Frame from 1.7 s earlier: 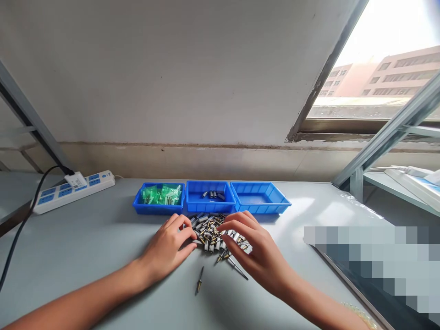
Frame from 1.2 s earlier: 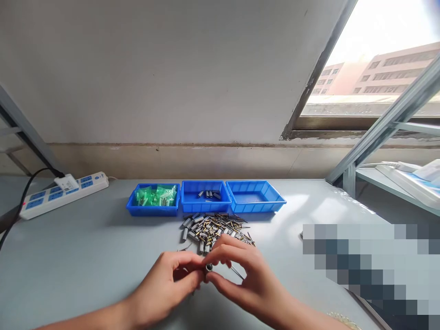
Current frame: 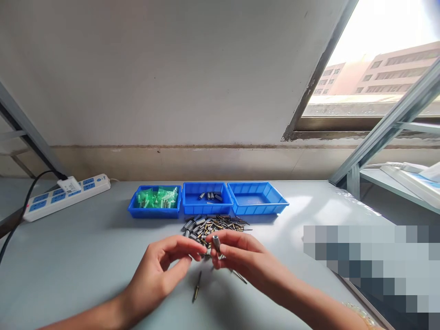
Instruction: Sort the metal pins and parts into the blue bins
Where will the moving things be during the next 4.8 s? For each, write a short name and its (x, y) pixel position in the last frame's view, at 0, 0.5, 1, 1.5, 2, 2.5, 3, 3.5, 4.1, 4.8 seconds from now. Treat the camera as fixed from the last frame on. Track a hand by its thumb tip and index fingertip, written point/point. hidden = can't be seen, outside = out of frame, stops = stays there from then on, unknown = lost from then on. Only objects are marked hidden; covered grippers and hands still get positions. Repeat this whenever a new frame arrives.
silver cylindrical metal sleeve: (216, 242) (212, 197) hidden hidden hidden hidden hidden hidden hidden hidden
silver cylindrical metal sleeve: hidden (186, 236) (190, 237) (212, 293) (214, 257) (219, 232) hidden hidden hidden hidden
silver cylindrical metal sleeve: hidden hidden hidden hidden hidden hidden hidden (236, 238) (232, 239) (216, 294)
left hand: (192, 256)/(205, 254) (187, 238)/(184, 241) (187, 239)/(189, 242) (219, 307)/(230, 307) (202, 274)/(206, 256) (191, 257)/(200, 248) (186, 252)/(195, 247) (187, 252)/(197, 250) (187, 255)/(196, 250) (208, 322)/(234, 302)
right hand: (217, 249)/(208, 243) (218, 200)/(213, 199) (217, 252)/(210, 243) (204, 301)/(203, 294) (219, 266)/(214, 262) (216, 239)/(213, 235) (220, 209)/(212, 209) (243, 232)/(236, 241) (234, 239)/(232, 242) (211, 303)/(215, 300)

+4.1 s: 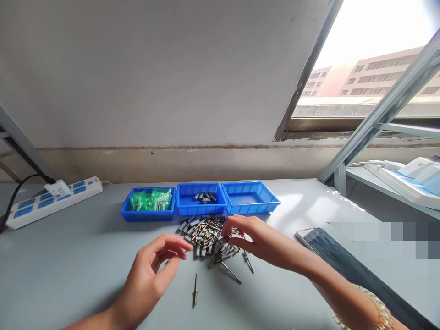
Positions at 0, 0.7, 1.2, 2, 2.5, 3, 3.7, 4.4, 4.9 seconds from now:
silver cylindrical metal sleeve: (225, 239) (209, 296) (216, 264) hidden hidden hidden hidden hidden hidden
silver cylindrical metal sleeve: hidden hidden hidden hidden hidden (212, 252) (211, 264) (206, 199) hidden
left hand: (181, 258)/(190, 252) (201, 325)/(226, 303) (192, 296)/(207, 270) (183, 266)/(194, 254) (187, 268)/(195, 257) (194, 289)/(203, 255) (191, 298)/(205, 268) (181, 274)/(197, 258) (182, 271)/(195, 261)
right hand: (227, 239)/(225, 243) (205, 306)/(208, 302) (205, 277)/(210, 267) (221, 221)/(216, 229) (231, 233)/(225, 244) (215, 254)/(213, 253) (209, 269)/(208, 267) (212, 208)/(204, 207) (223, 242)/(219, 251)

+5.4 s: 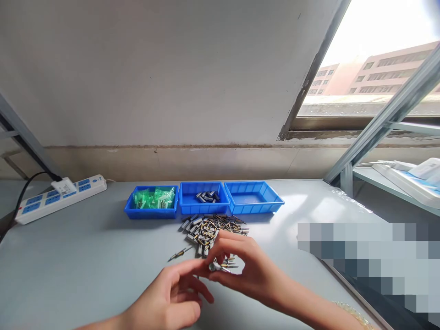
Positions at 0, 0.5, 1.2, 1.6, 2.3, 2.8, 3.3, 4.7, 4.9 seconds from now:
silver cylindrical metal sleeve: (214, 267) (210, 260) (209, 195) hidden hidden hidden hidden hidden hidden
silver cylindrical metal sleeve: hidden hidden hidden hidden (223, 237) (208, 289) (209, 265) hidden hidden
left hand: (197, 319)/(220, 273) (193, 295)/(206, 263) (186, 280)/(201, 261) (184, 272)/(198, 258) (192, 281)/(202, 256) outside/(227, 303) (189, 304)/(210, 262) (187, 277)/(199, 256) (193, 289)/(203, 251)
right hand: (208, 274)/(207, 271) (216, 264)/(213, 264) (214, 196)/(207, 192) (218, 243)/(210, 255) (222, 238)/(214, 241) (200, 301)/(204, 291) (209, 268)/(212, 266) (224, 233)/(216, 237) (218, 243)/(215, 246)

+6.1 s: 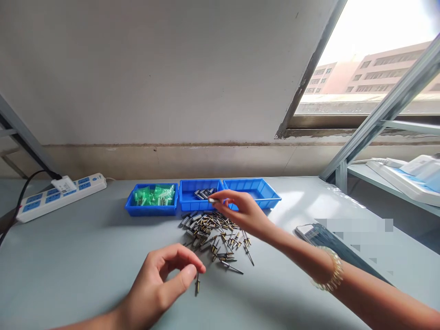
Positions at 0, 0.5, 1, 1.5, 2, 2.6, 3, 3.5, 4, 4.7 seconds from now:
silver cylindrical metal sleeve: hidden hidden (212, 240) (210, 260) (212, 257) hidden hidden hidden hidden hidden
silver cylindrical metal sleeve: hidden hidden hidden hidden hidden hidden (189, 236) (204, 253) (207, 262) (213, 211)
left hand: (195, 269)/(202, 274) (179, 255)/(187, 265) (188, 256)/(190, 262) (196, 301)/(220, 263) (188, 294)/(208, 260) (180, 228)/(188, 229) (186, 235)/(193, 238) (201, 254)/(205, 255) (203, 270)/(212, 264) (180, 230)/(191, 226)
right hand: (213, 203)/(207, 201) (209, 247)/(204, 248) (213, 244)/(210, 243) (208, 261)/(205, 262) (211, 260)/(207, 259) (214, 190)/(207, 186) (218, 225)/(210, 228) (206, 260)/(202, 252) (204, 265)/(205, 265) (213, 210)/(206, 210)

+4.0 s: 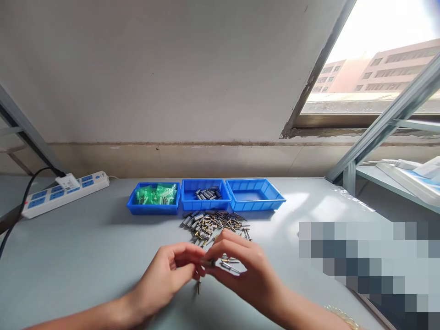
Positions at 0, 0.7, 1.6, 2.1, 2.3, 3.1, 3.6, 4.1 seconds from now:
silver cylindrical metal sleeve: (208, 263) (215, 211) hidden hidden hidden hidden hidden hidden
silver cylindrical metal sleeve: hidden hidden (187, 221) (206, 274) (210, 276) (214, 222) hidden hidden
silver cylindrical metal sleeve: hidden hidden hidden hidden hidden hidden (195, 241) (207, 251)
left hand: (204, 270)/(213, 265) (181, 230)/(193, 226) (181, 227)/(184, 228) (212, 284)/(214, 282) (217, 286)/(218, 278) (183, 239)/(196, 236) (193, 243)/(194, 245) (200, 253)/(204, 253)
right hand: (205, 266)/(207, 266) (215, 210)/(208, 209) (213, 237)/(209, 230) (199, 282)/(203, 278) (200, 281)/(204, 281) (211, 230)/(210, 228) (216, 215)/(209, 211) (208, 258)/(206, 254)

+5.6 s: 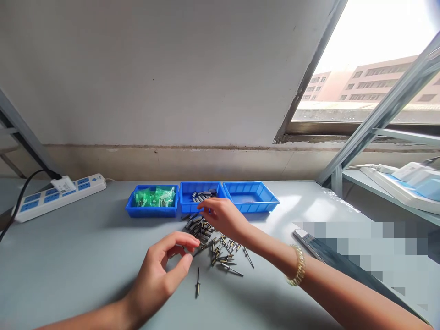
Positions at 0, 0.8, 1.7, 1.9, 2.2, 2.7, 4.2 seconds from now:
silver cylindrical metal sleeve: hidden (208, 240) (213, 250) (214, 255) (212, 213) hidden hidden
silver cylindrical metal sleeve: hidden hidden hidden hidden hidden (184, 223) (215, 257)
left hand: (189, 254)/(197, 251) (198, 261)/(205, 241) (197, 276)/(201, 266) (196, 275)/(204, 272) (182, 231)/(192, 228) (179, 229)/(186, 231) (199, 273)/(213, 262)
right hand: (203, 210)/(197, 209) (214, 244)/(212, 242) (206, 256)/(212, 252) (204, 263)/(214, 254) (213, 209)/(205, 211) (213, 207)/(206, 209) (207, 270)/(211, 262)

